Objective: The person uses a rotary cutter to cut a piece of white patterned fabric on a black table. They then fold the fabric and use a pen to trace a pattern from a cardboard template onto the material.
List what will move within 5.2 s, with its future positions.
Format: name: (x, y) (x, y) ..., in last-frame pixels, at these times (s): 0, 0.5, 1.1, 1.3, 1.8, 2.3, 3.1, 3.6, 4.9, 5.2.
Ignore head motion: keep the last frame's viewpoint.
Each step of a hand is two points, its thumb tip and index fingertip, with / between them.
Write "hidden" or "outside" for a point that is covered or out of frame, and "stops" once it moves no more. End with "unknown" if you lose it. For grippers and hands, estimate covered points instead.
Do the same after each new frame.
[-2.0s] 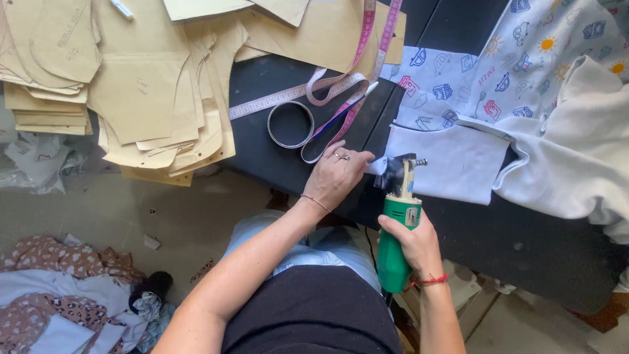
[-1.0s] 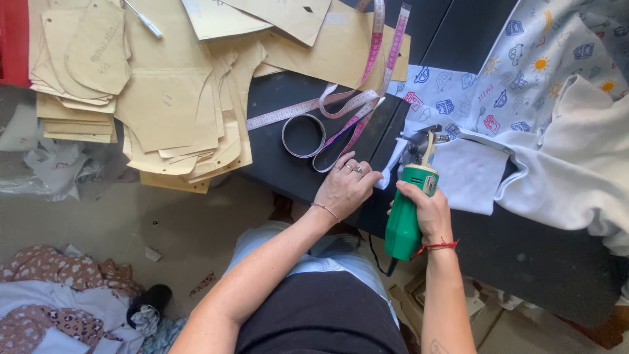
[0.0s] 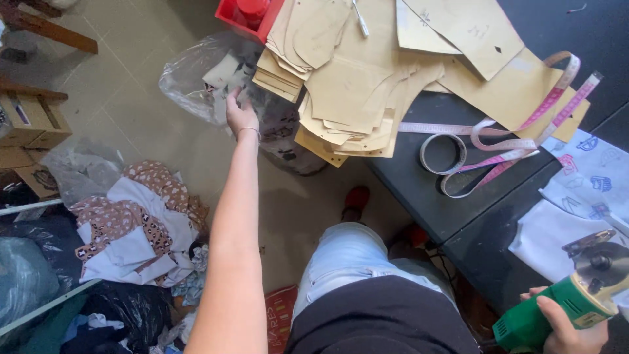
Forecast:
green electric rotary cutter: (560, 303) outside outside outside outside outside outside outside outside outside
thin patterned fabric scrap: outside outside outside outside outside outside (213, 50) hidden hidden hidden
left hand: (246, 102)/(239, 88) (532, 225)/(538, 214) outside outside outside outside (216, 64)/(207, 54) (469, 189)/(476, 189) (543, 210)/(554, 201) (546, 212)/(547, 201)
right hand: (541, 290)/(547, 295) outside outside outside outside outside unknown

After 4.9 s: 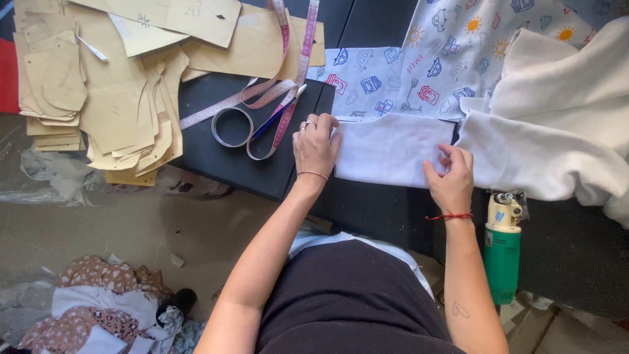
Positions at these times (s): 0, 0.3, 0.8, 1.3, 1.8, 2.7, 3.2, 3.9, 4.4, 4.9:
green electric rotary cutter: (502, 246) (502, 246) (502, 246) (502, 246) (502, 246) (502, 246) (494, 212) (348, 230) (310, 217) (307, 206)
cut patterned fabric piece (outer layer): (393, 149) (392, 150) (405, 155) (439, 83) (399, 107) stops
cut patterned fabric piece (inner layer): hidden hidden (363, 137) (363, 137) (381, 189) (387, 159) (381, 158) stops
left hand: (336, 136)/(332, 126) (338, 137)/(330, 128) (357, 175)/(356, 170) (363, 77)/(362, 70) (327, 219)/(333, 214) (339, 139)/(343, 123) (333, 142)/(335, 115) (319, 188)/(325, 181) (311, 184)/(317, 178) (311, 183)/(316, 176)
right hand: (426, 162)/(441, 147) (425, 164)/(438, 149) (423, 170)/(465, 137) (494, 105)/(502, 101) (431, 237)/(419, 228) (435, 158)/(439, 153) (488, 199)/(520, 192) (391, 256)/(385, 236) (333, 238)/(364, 226) (333, 225)/(363, 216)

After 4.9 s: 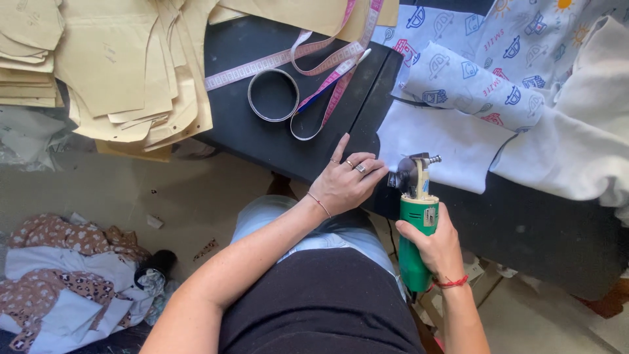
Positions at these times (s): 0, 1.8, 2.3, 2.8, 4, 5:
green electric rotary cutter: (417, 220) (544, 228) hidden hidden (531, 232) (531, 232)
cut patterned fabric piece (outer layer): (472, 88) (472, 88) (472, 88) (472, 88) (474, 142) (534, 161)
cut patterned fabric piece (inner layer): (442, 146) (442, 146) (442, 146) (442, 146) (470, 179) (536, 166)
small white fabric scrap: hidden (394, 166) (225, 188) hidden hidden hidden
left hand: (378, 175)/(385, 168) (382, 184)/(389, 181) (209, 187)/(228, 190) (55, 138)/(19, 119) (406, 139)/(422, 144) (508, 212)/(516, 166)
right hand: (394, 221)/(420, 211) (503, 231)/(555, 232) unknown

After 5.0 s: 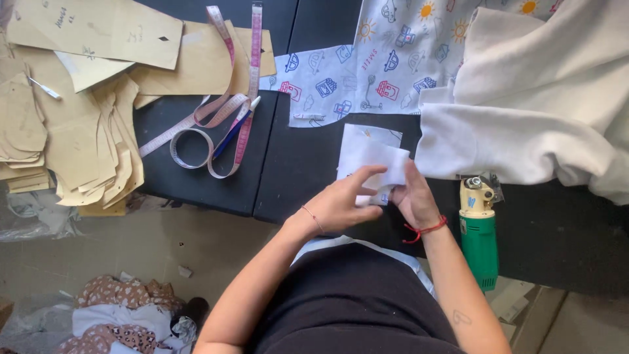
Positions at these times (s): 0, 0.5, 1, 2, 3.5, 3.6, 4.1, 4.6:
cut patterned fabric piece (outer layer): (374, 163) (367, 159) (321, 168) stops
cut patterned fabric piece (inner layer): (374, 167) (367, 162) (320, 171) stops
roll of masking tape: (192, 148) (192, 148) (184, 145) (232, 230) (257, 238) (257, 237) (211, 196) (235, 207)
blue pen with white cap: (236, 128) (236, 128) (217, 141) (344, 185) (339, 203) (340, 201) (285, 249) (299, 243)
left hand: (378, 213)/(384, 169) (381, 180)/(375, 142) (192, 165)/(195, 157) (211, 245)/(225, 253) (239, 250)/(245, 257) (239, 251)/(248, 256) (198, 254)/(214, 195) (216, 224)/(232, 235)
right hand: (409, 160)/(390, 150) (387, 167)/(406, 143) (216, 142)/(208, 141) (262, 227)/(270, 215) (233, 211)/(252, 244) (236, 210)/(252, 241) (227, 222)/(231, 194) (240, 222)/(232, 200)

